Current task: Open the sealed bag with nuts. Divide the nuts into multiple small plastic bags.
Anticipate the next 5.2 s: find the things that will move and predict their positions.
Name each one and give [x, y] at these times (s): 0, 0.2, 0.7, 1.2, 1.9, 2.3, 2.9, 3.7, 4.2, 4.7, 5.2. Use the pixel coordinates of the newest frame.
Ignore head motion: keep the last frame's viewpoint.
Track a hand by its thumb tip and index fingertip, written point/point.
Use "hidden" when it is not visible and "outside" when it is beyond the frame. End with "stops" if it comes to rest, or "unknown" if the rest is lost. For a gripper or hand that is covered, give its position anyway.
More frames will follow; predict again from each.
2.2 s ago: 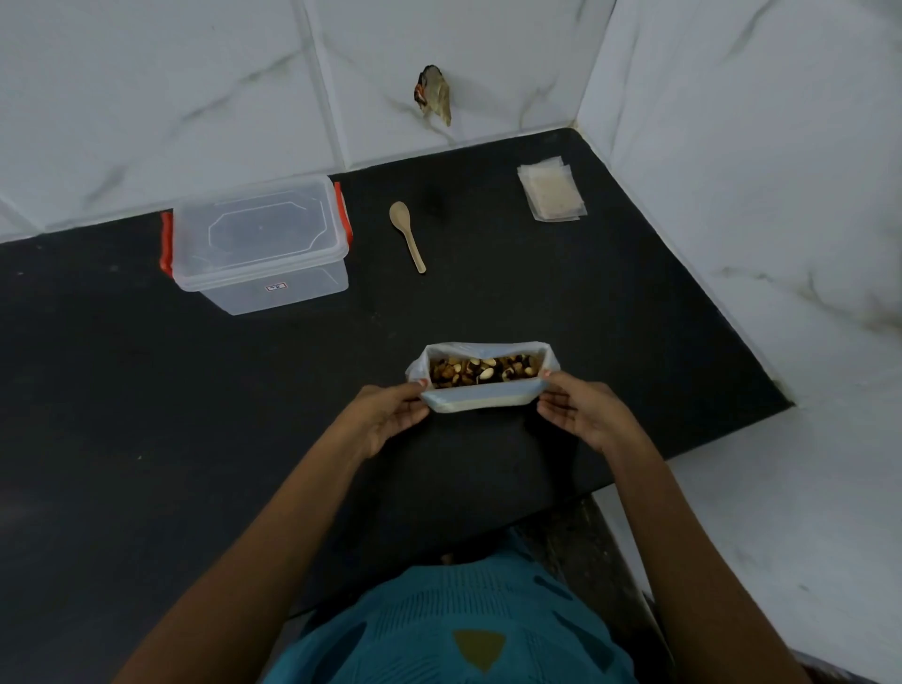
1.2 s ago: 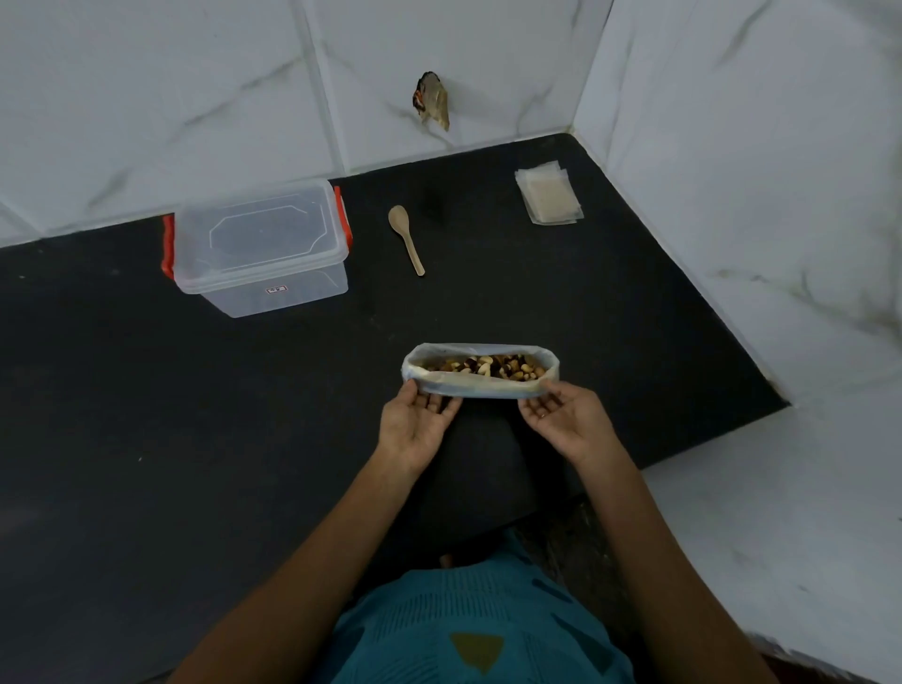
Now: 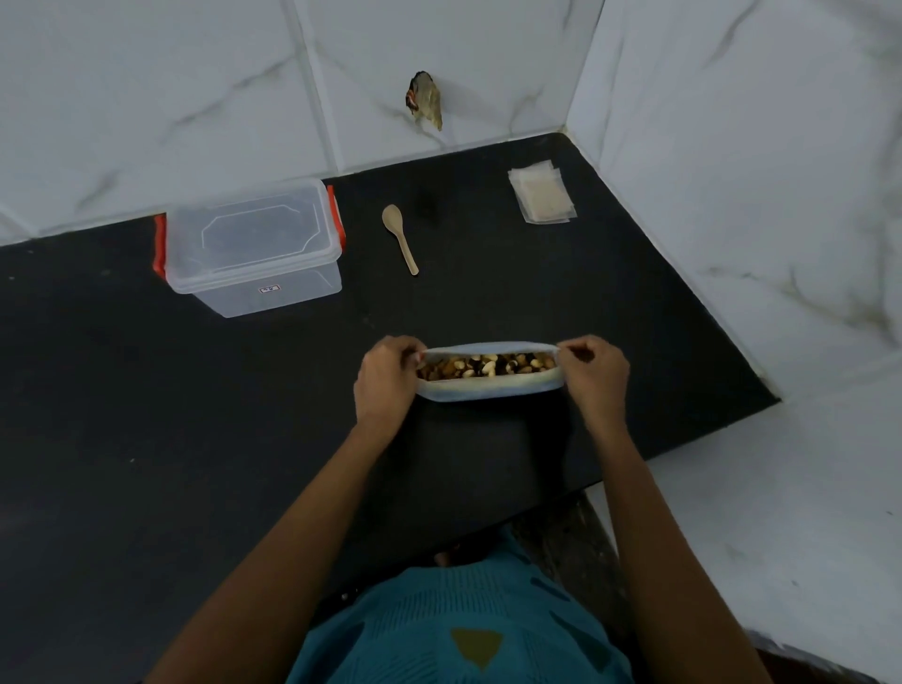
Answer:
white plastic bag of mixed nuts: [488, 371] [483, 382] [476, 385] [483, 375] [500, 373] [498, 374] [504, 369] stops
left hand: [408, 346]/[417, 339] [410, 356]/[417, 350] [463, 387]/[452, 406] [455, 380]/[446, 374] [467, 372]/[470, 363] [477, 359]/[461, 345] [481, 367]/[483, 358] [508, 222]/[511, 217] [530, 189]/[514, 186] [530, 187]/[527, 189] [516, 175]/[507, 164]
right hand: [561, 352]/[556, 344] [548, 367]/[545, 358] [485, 362]/[477, 346] [511, 349]/[504, 347] [534, 360]/[527, 356] [529, 360]/[524, 357] [531, 358]/[532, 349] [553, 214]/[552, 210] [559, 190]/[567, 187] [565, 184]/[565, 184] [552, 176]/[553, 174]

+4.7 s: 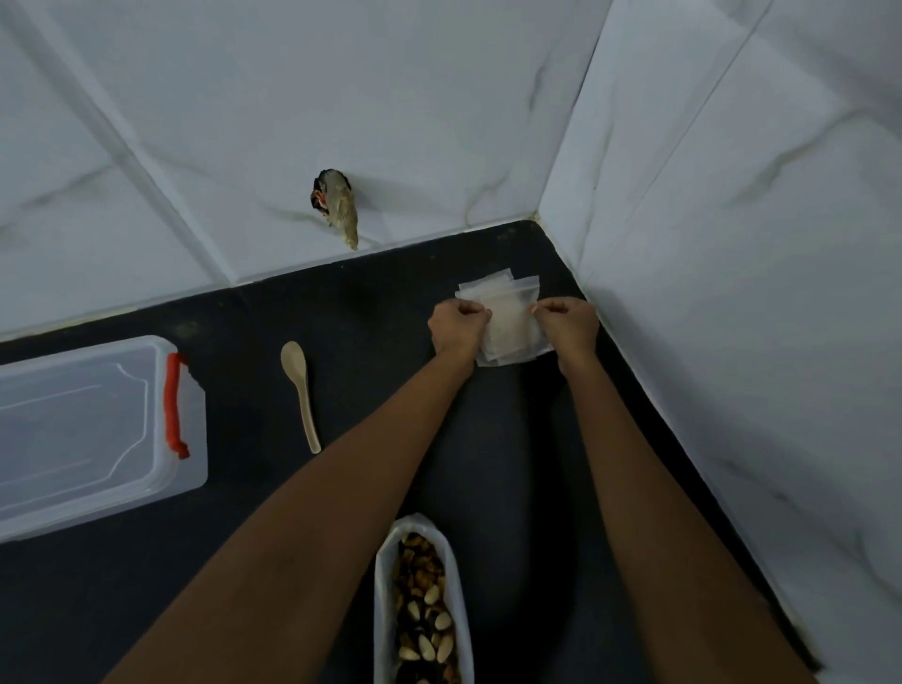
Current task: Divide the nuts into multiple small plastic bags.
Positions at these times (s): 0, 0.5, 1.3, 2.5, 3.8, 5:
small clear zip bag: [509, 319] [482, 370] outside outside outside outside
left hand: [485, 313]/[481, 312] [450, 346]/[434, 332] outside/[203, 682] outside outside outside
right hand: [532, 308]/[533, 305] [503, 346]/[507, 335] [266, 683]/[252, 679] outside outside outside

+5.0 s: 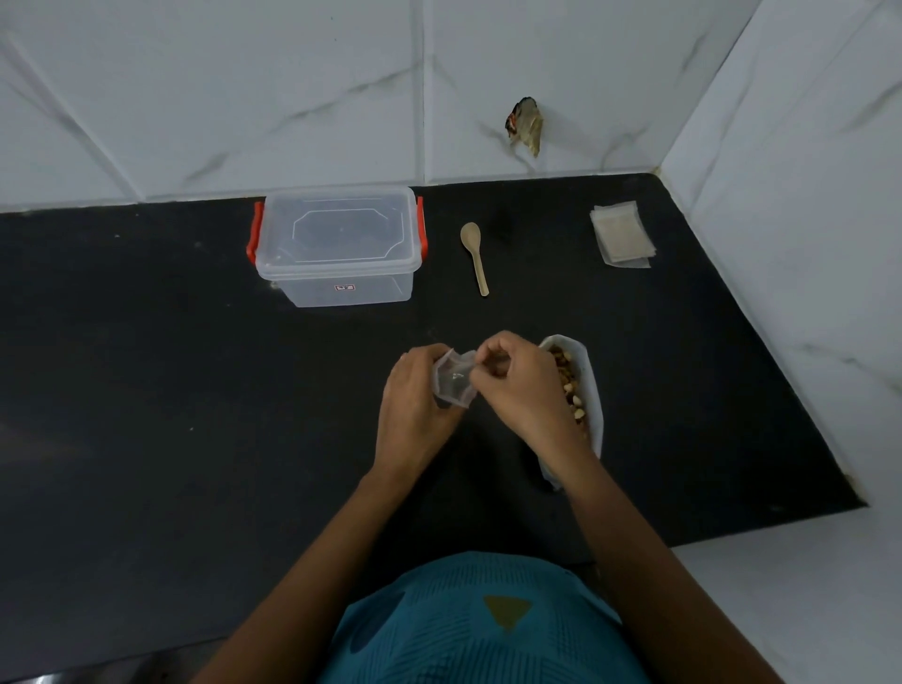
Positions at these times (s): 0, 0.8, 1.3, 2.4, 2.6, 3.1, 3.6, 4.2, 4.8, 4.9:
small clear zip bag: [454, 379] [445, 378] [434, 337] [485, 396] [510, 411] [526, 420] stops
small wooden spoon: [475, 255] [475, 255] [474, 251] [617, 354] [627, 392] [617, 414] [614, 406] [621, 413] stops
left hand: [474, 396]/[454, 354] [479, 392]/[450, 349] [466, 346]/[436, 310] [511, 410]/[498, 368] [535, 428]/[526, 386] [555, 440]/[545, 403] [556, 442]/[548, 405] [557, 444]/[551, 404] [555, 443]/[549, 403] [553, 443]/[544, 399]
right hand: [473, 364]/[470, 355] [459, 356]/[460, 352] [481, 265]/[486, 268] [641, 350]/[638, 340] [643, 388]/[637, 377] [624, 413]/[612, 407] [629, 406]/[620, 400] [647, 414]/[641, 413] stops

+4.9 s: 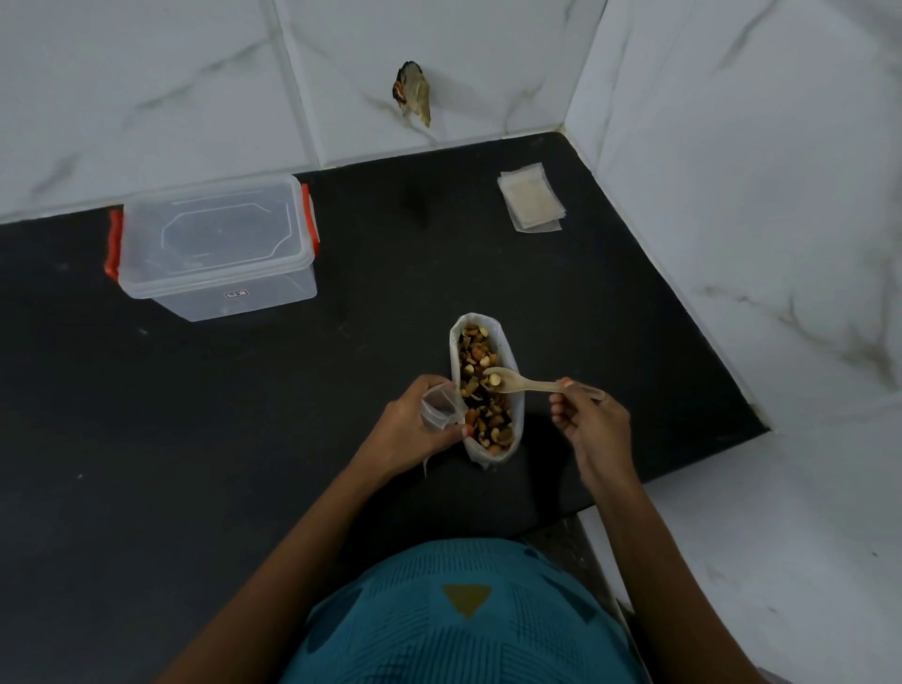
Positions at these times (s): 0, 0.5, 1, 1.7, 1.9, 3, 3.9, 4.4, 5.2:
small clear zip bag: [443, 406] [439, 394] [432, 384] [424, 383] [422, 383] [439, 389] [436, 389] [434, 380] [426, 372]
small wooden spoon: [534, 385] [538, 377] [479, 375] [454, 377] [456, 377] [510, 365] [525, 375] [531, 357] [452, 377]
left hand: [470, 426]/[457, 382] [469, 413]/[449, 362] [467, 400]/[443, 349] [470, 384]/[439, 345] [465, 387]/[433, 344] [470, 404]/[447, 358] [470, 406]/[448, 359] [467, 400]/[440, 347] [472, 384]/[438, 340]
right hand: [563, 384]/[555, 382] [574, 375]/[566, 369] [503, 363]/[494, 364] [460, 378]/[457, 366] [466, 380]/[460, 366] [518, 368]/[513, 358] [553, 371]/[546, 371] [570, 354]/[563, 350] [461, 388]/[453, 376]

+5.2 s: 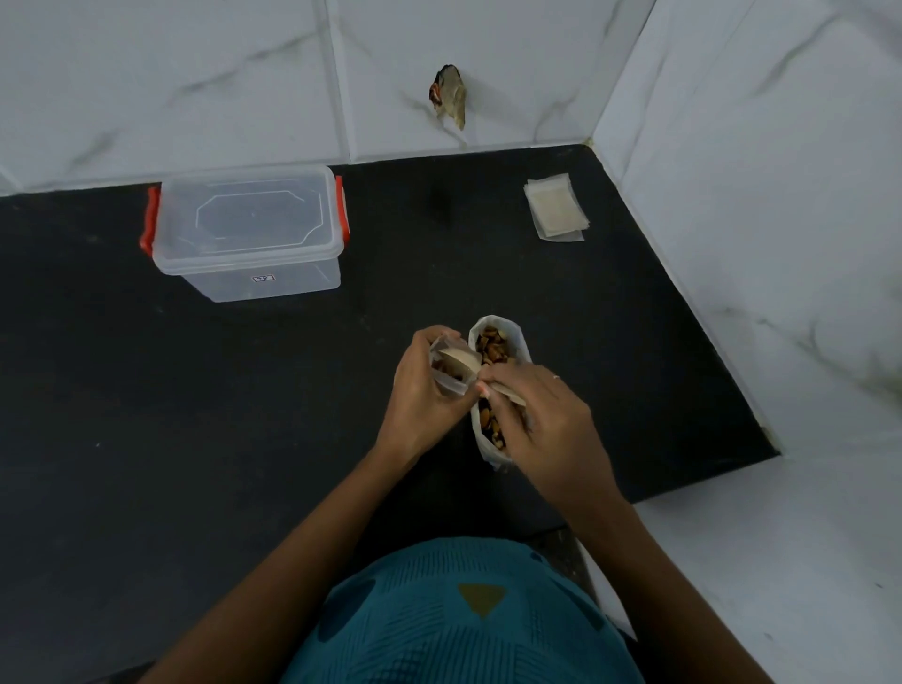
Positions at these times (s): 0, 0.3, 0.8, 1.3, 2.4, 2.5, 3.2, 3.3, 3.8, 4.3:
small clear zip bag: [451, 368] [452, 369] [453, 401] [460, 405] [456, 401] [459, 394] [459, 367] [459, 367] [461, 365] [448, 367]
small wooden spoon: [481, 374] [508, 363] [543, 399] [534, 404] [560, 393] [562, 385] [492, 370] [494, 368] [519, 360] [552, 369]
left hand: [495, 383]/[464, 337] [487, 387]/[460, 337] [483, 419]/[463, 371] [488, 421]/[475, 378] [487, 423]/[467, 370] [488, 419]/[468, 364] [503, 384]/[475, 334] [494, 382]/[471, 334] [491, 384]/[469, 331] [481, 385]/[453, 332]
right hand: [489, 384]/[481, 373] [530, 365]/[524, 343] [553, 406]/[545, 391] [544, 406]/[535, 394] [592, 396]/[587, 391] [599, 388]/[592, 382] [507, 389]/[496, 370] [514, 387]/[504, 363] [544, 372]/[538, 348] [566, 374]/[565, 360]

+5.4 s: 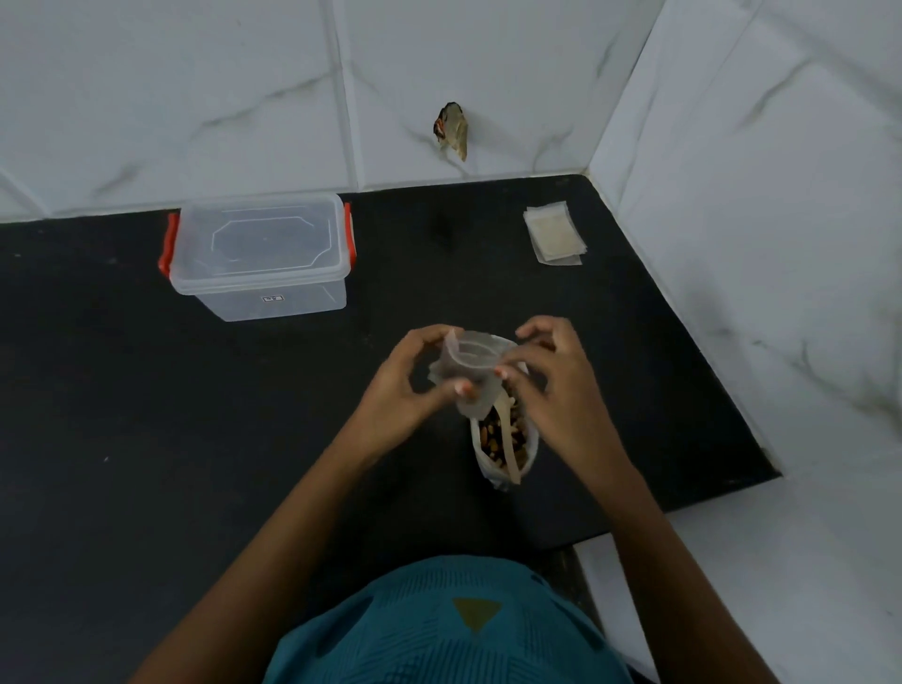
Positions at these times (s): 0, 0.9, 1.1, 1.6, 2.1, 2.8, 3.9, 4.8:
small clear zip bag: [471, 371] [473, 375] [474, 372] [459, 357] [465, 357] [475, 356] [489, 373] [490, 372]
left hand: [479, 388]/[466, 331] [449, 326]/[455, 314] [495, 352]/[482, 319] [456, 329]/[463, 322] [471, 328]/[473, 321] [471, 330]/[476, 318] [467, 337]/[478, 321] [472, 332]/[472, 313]
right hand: [497, 370]/[495, 359] [487, 344]/[499, 324] [487, 342]/[500, 300] [493, 332]/[490, 317] [490, 328]/[482, 312] [496, 327]/[489, 315] [484, 338]/[482, 322] [483, 337]/[475, 325]

